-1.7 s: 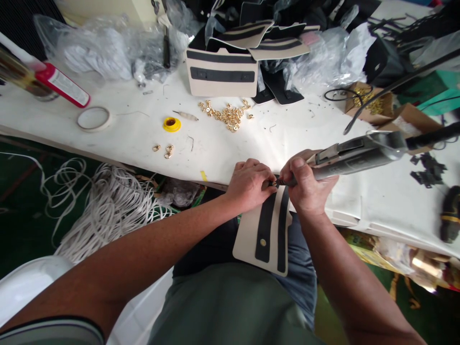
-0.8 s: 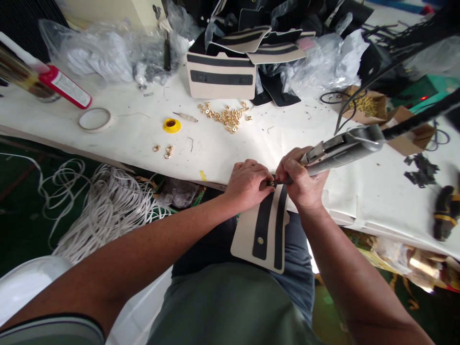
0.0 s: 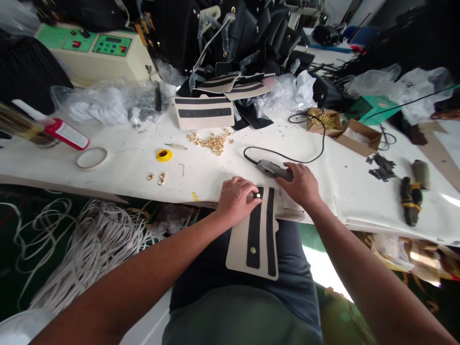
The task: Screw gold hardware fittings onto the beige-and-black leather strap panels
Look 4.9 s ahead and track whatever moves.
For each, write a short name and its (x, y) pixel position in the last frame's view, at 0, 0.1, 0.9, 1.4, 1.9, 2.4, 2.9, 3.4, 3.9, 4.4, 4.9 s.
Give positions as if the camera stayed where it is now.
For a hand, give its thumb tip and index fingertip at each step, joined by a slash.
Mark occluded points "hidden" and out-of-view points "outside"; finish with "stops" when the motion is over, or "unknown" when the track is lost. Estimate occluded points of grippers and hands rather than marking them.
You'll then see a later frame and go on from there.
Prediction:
right hand: (279, 177)/(282, 165) (275, 180)/(276, 173) (259, 198)/(260, 201) (288, 182)/(285, 188) (328, 194)/(325, 196) (353, 185)/(348, 186) (359, 170)/(362, 173) (329, 193)/(326, 198) (326, 194)/(325, 196) (327, 196)/(323, 198) (330, 195)/(328, 197)

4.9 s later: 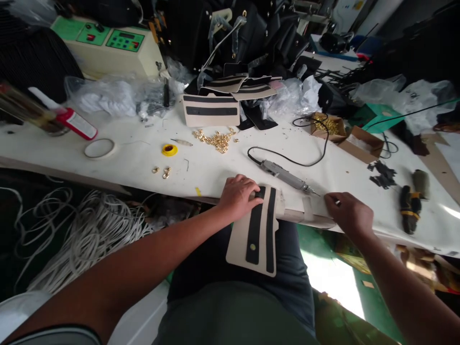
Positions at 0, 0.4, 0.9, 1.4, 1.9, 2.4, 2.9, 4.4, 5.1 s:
grey corded electric screwdriver: (286, 177) (286, 177) (286, 177) (286, 177) (286, 177) (286, 177) (287, 160) (307, 156) (293, 166)
right hand: (330, 198)/(328, 200) (329, 199)/(328, 201) (262, 193)/(263, 197) (261, 193)/(261, 196) (258, 192)/(262, 195) (265, 187)/(265, 190) (287, 168)/(286, 168) (277, 160)/(281, 157) (262, 168)/(272, 172)

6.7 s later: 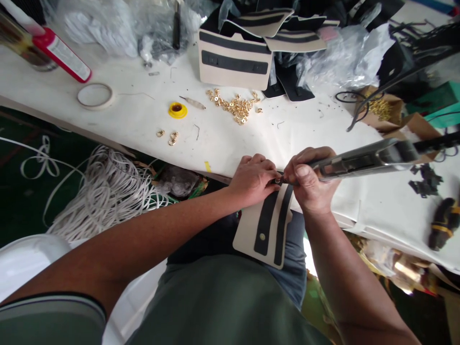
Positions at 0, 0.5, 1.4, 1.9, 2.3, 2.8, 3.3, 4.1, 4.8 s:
grey corded electric screwdriver: (352, 162) (349, 155) (316, 159) (322, 174) stops
beige-and-black leather panel with handle: (265, 218) (265, 219) (263, 215) (263, 214) (264, 205) (283, 215) (290, 222) stops
left hand: (278, 187)/(279, 180) (279, 188)/(277, 181) (275, 188)/(270, 180) (274, 188)/(269, 183) (265, 196)/(262, 199) (277, 215)/(274, 211) (282, 221)/(282, 216) (282, 225)/(290, 211) (277, 225)/(287, 211)
right hand: (296, 167)/(300, 164) (297, 157)/(300, 164) (312, 164)/(321, 156) (285, 211)/(293, 197) (256, 245)/(253, 237) (286, 219)/(285, 216) (294, 224)/(292, 226) (298, 228)/(295, 245) (303, 225)/(277, 233)

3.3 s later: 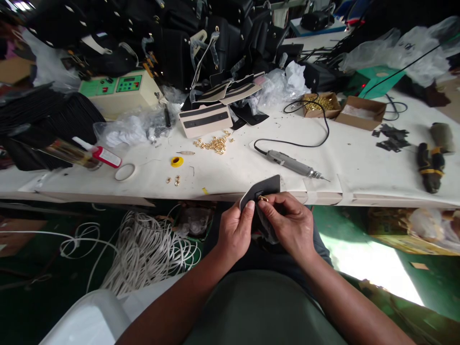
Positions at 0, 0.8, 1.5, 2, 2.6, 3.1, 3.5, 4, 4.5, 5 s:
beige-and-black leather panel with handle: (262, 203) (263, 202) (259, 201) (251, 201) (259, 201) (241, 191) (241, 197) (245, 197) (245, 189) (259, 208)
left hand: (252, 203)/(260, 203) (254, 206)/(261, 196) (250, 207)/(258, 197) (241, 195)/(245, 205) (260, 207)/(263, 210) (247, 200)/(241, 219) (244, 199)/(240, 216) (247, 202)/(239, 218) (248, 211)/(244, 228) (269, 249)/(268, 227)
right hand: (262, 202)/(264, 206) (263, 203)/(273, 219) (260, 198)/(254, 213) (265, 195)/(264, 212) (275, 191)/(270, 190) (257, 215)/(262, 213) (260, 220)/(257, 215) (264, 224)/(254, 223) (262, 220)/(267, 195) (266, 233)/(261, 213)

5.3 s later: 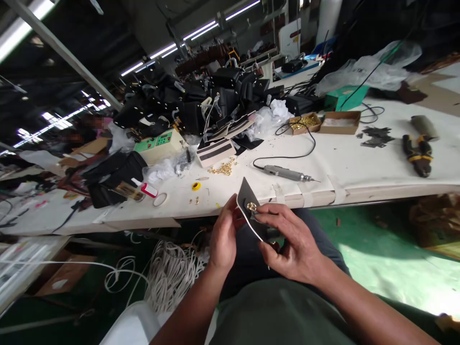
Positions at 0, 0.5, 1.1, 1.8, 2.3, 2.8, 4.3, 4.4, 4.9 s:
grey corded electric screwdriver: (287, 173) (287, 173) (287, 173) (287, 173) (283, 170) (265, 162) (258, 162) stops
beige-and-black leather panel with handle: (253, 217) (272, 215) (266, 219) (261, 215) stops
left hand: (231, 213)/(239, 197) (270, 214)/(264, 191) (261, 191)/(261, 192) (262, 197)/(262, 190) stops
right hand: (265, 242)/(256, 220) (292, 242)/(282, 227) (272, 200)/(270, 207) (271, 198)/(276, 205) (281, 175)/(286, 168) (264, 159)/(267, 164) (244, 169)/(251, 169) (244, 169)/(251, 170) (243, 171)/(250, 176)

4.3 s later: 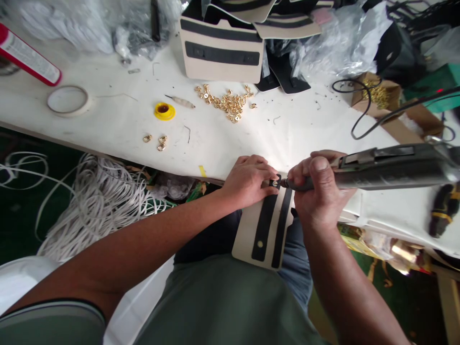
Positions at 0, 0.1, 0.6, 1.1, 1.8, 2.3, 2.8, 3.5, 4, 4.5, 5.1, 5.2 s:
grey corded electric screwdriver: (374, 170) (370, 169) (362, 166) (365, 168) (362, 165) (362, 163) (363, 163) (365, 168) (398, 156) (306, 158) (311, 163) (311, 163)
right hand: (315, 158)/(315, 159) (312, 157)/(311, 160) (302, 157)/(306, 173) (298, 164)/(309, 176) (297, 165)/(311, 159) (296, 167)/(309, 163) (300, 164)/(311, 163) (295, 165)/(303, 168) (327, 155)/(316, 152) (307, 167)/(314, 154) (281, 185)/(278, 188) (281, 185)/(279, 187)

